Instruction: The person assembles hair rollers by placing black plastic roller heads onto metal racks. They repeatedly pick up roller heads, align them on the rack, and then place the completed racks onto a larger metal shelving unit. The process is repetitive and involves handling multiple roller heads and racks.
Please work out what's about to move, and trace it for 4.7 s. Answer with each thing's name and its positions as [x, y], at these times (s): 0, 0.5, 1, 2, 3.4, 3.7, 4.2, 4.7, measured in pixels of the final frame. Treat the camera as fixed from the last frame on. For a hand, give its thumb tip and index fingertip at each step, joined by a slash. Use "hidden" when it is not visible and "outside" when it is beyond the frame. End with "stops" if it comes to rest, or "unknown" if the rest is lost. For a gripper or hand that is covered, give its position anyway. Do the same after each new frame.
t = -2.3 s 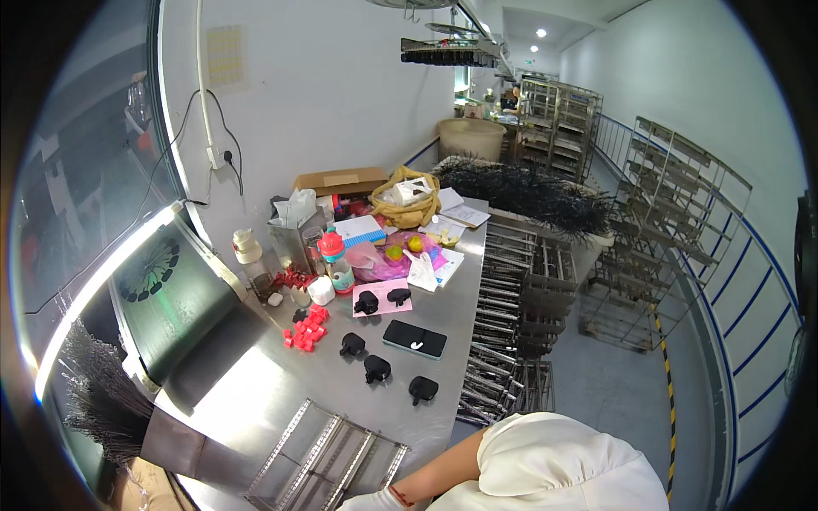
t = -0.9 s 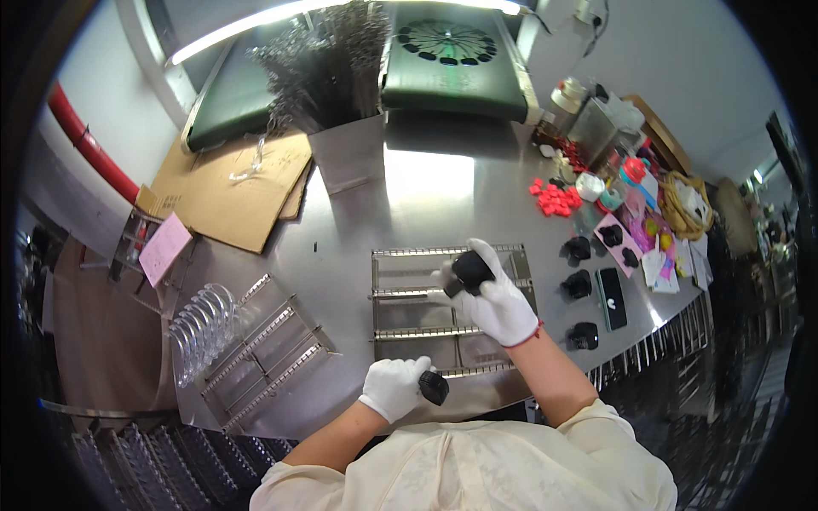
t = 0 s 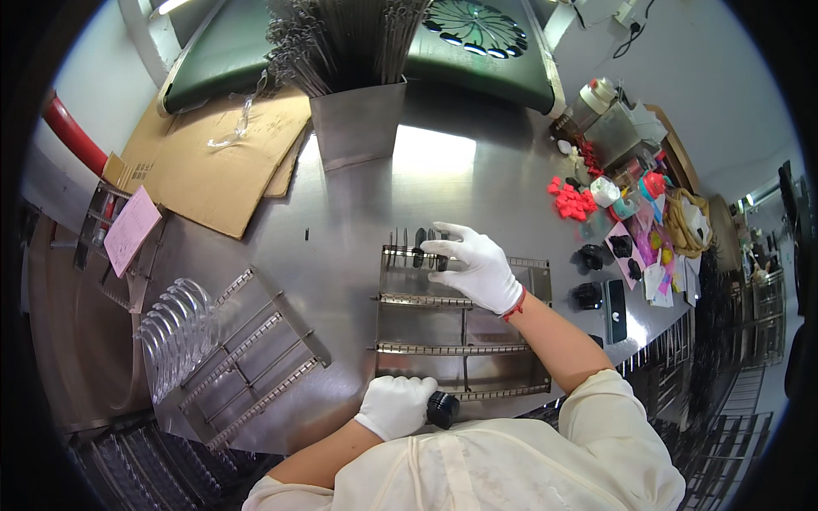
slotted metal rack: [463, 323] [463, 323] [463, 323] [463, 323] [463, 323] [463, 323] [463, 323] [487, 308]
stack of black plastic pieces: [428, 250] [464, 251] [455, 256] hidden hidden hidden hidden hidden
stack of black plastic pieces: [442, 409] [417, 331] [421, 306] hidden [489, 259] hidden hidden hidden
left hand: [426, 398]/[424, 393] [430, 308]/[444, 283] [419, 280]/[444, 247] [423, 317]/[430, 312] [421, 314]/[432, 306] [422, 323]/[422, 310] [508, 295]/[529, 255] [403, 278]/[402, 220]
right hand: [438, 276]/[427, 246] [475, 277]/[477, 231] [463, 276]/[461, 247] [447, 315]/[457, 252] [486, 285]/[482, 262] [507, 290]/[502, 261] [535, 291]/[546, 251] [457, 378]/[462, 370]

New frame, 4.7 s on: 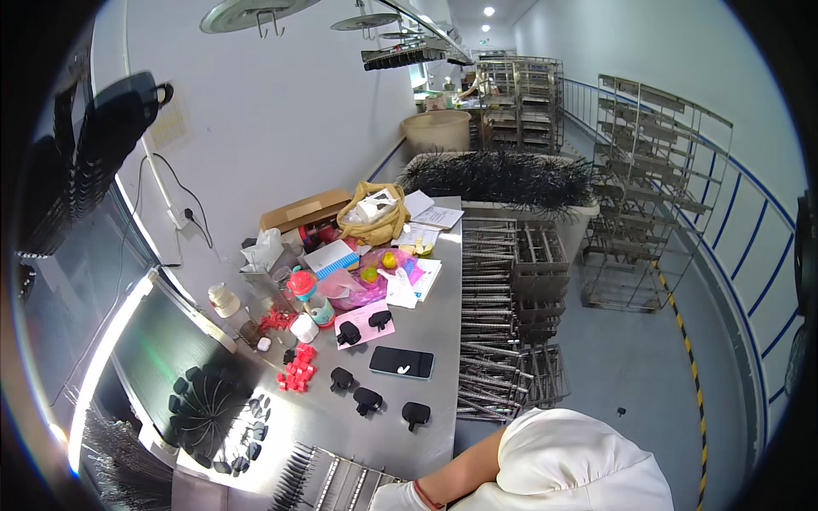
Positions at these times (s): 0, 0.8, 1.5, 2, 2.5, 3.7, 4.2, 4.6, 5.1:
slotted metal rack: [348, 489] [364, 502] outside [361, 509] outside [391, 505] [380, 510] [367, 510] [368, 510]
left hand: outside [311, 505]/[274, 484] [178, 507]/outside [139, 489]/[142, 493] unknown
right hand: outside outside outside outside outside outside/[447, 504] outside/[430, 507] outside/[422, 510] outside

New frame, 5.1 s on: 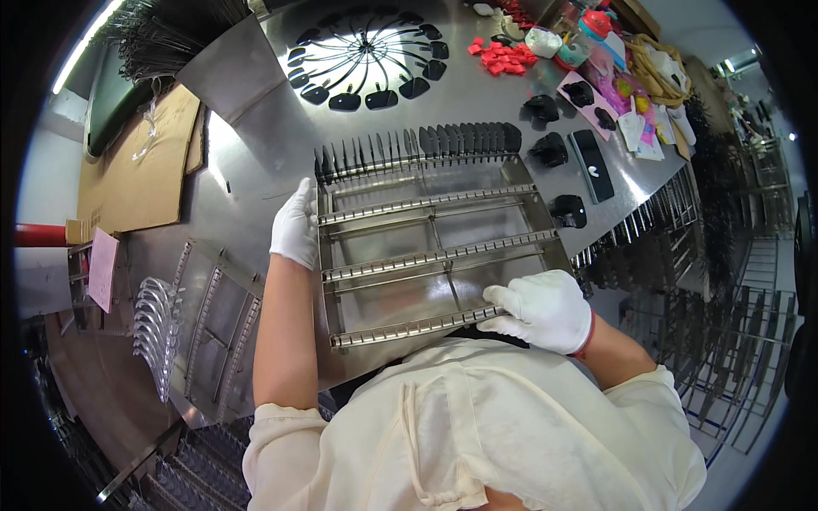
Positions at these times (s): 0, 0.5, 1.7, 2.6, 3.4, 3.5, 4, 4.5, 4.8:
slotted metal rack: [437, 236] [416, 215] stops
stack of black plastic pieces: [550, 151] [550, 151] [549, 139] [536, 138] [396, 321] [397, 324] [353, 316] [337, 327] [339, 328]
stack of black plastic pieces: hidden hidden hidden hidden hidden hidden [409, 251] [330, 212] [351, 206]
left hand: [299, 180]/[310, 187] [285, 172]/[287, 177] [398, 228]/[406, 215] [430, 235]/[443, 226] [418, 326]/[429, 328] [418, 325]/[428, 324] [380, 298]/[395, 277] [362, 292]/[360, 265] [363, 293]/[360, 267]
right hand: [486, 328]/[498, 301] [464, 246]/[472, 230] [527, 145]/[536, 134] [514, 148]/[520, 138] [393, 337]/[358, 308] [403, 333]/[363, 286] [429, 282]/[388, 216] [333, 233]/[310, 209] [363, 230]/[341, 201]

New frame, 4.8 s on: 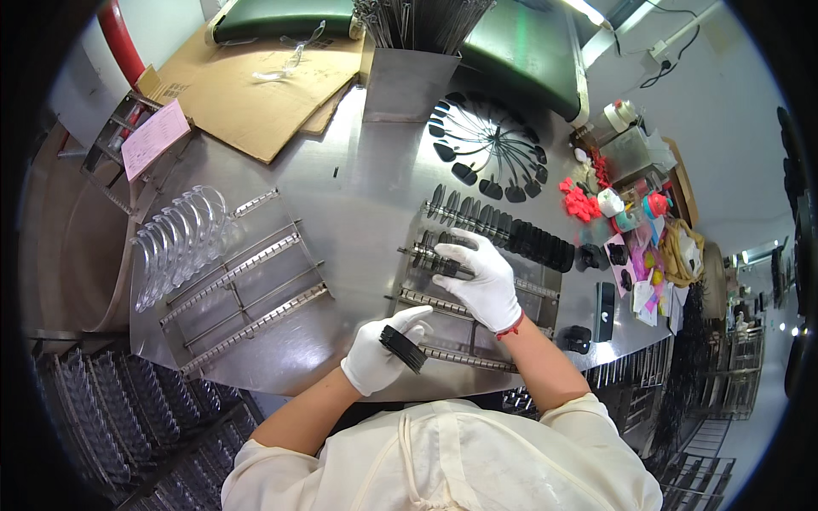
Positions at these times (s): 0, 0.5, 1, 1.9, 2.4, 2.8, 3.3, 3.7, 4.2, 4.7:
stack of black plastic pieces: [403, 349] [383, 335] [433, 304] [436, 307] [485, 353] [537, 279] [520, 282] [548, 293] [552, 291] hidden
stack of black plastic pieces: [445, 258] [470, 265] [473, 264] hidden hidden hidden hidden hidden hidden hidden
left hand: [420, 330]/[429, 309] [408, 317]/[417, 297] [436, 286]/[468, 260] [435, 288]/[472, 258] [487, 369]/[495, 369] [472, 297]/[494, 253] [454, 305]/[485, 267] [461, 314]/[488, 271] [532, 326]/[560, 292] [386, 273]/[400, 217]
right hand: [440, 281]/[442, 249] [475, 297]/[482, 261] [482, 296]/[489, 259] [486, 305]/[506, 254] [486, 388]/[486, 328] [523, 300]/[537, 269] [513, 302]/[519, 280] [531, 313]/[539, 287] [544, 309]/[556, 274] [512, 313]/[542, 267]

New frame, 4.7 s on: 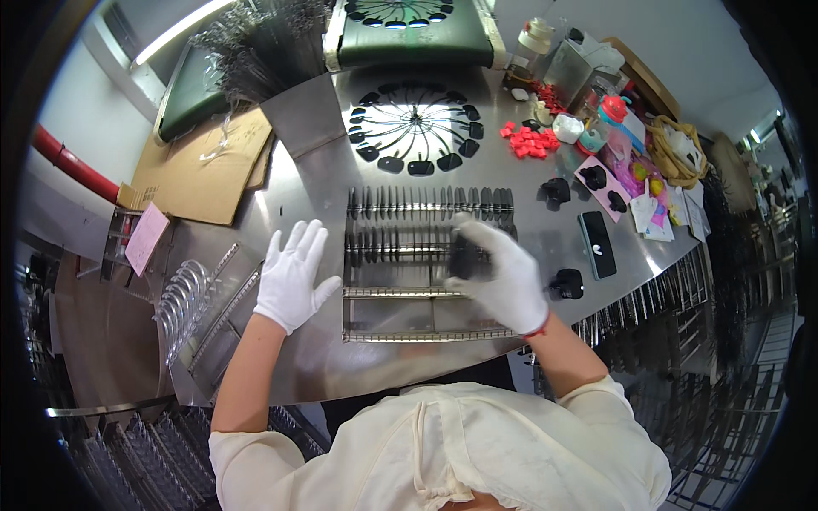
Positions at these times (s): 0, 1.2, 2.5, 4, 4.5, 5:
slotted metal rack: [431, 268] [440, 261] [456, 293] [468, 292] [439, 261] [440, 258]
left hand: [335, 280]/[324, 231] [255, 69]/[249, 79] [253, 259]/[265, 260] [357, 248]/[362, 270] [344, 236]/[343, 230] [353, 257]/[338, 236]
right hand: [455, 281]/[462, 225] [453, 328]/[472, 311] [468, 374]/[487, 360] [482, 363]/[507, 349] [442, 335]/[465, 326] [510, 233]/[506, 218]

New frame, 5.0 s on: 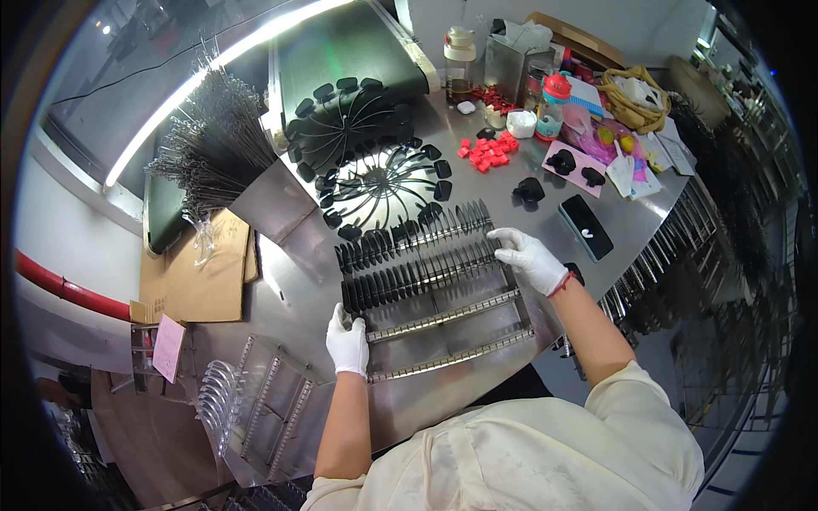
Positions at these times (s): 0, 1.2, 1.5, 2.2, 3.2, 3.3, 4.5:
stack of black plastic pieces: [574, 272] [552, 279] [510, 303] hidden [330, 393] [333, 392] hidden
stack of black plastic pieces: hidden hidden hidden hidden [414, 341] [404, 336] [396, 321]
left hand: [360, 319]/[341, 303] [342, 321]/[327, 304] [416, 338]/[425, 318] [477, 348]/[490, 343] [341, 374]/[349, 360] [342, 373]/[351, 361] [333, 377]/[338, 368]
right hand: [494, 253]/[488, 238] [555, 285]/[555, 273] [504, 320]/[504, 298] [392, 399]/[385, 384] [425, 366]/[404, 310] [414, 362]/[394, 312] [429, 347]/[406, 322]

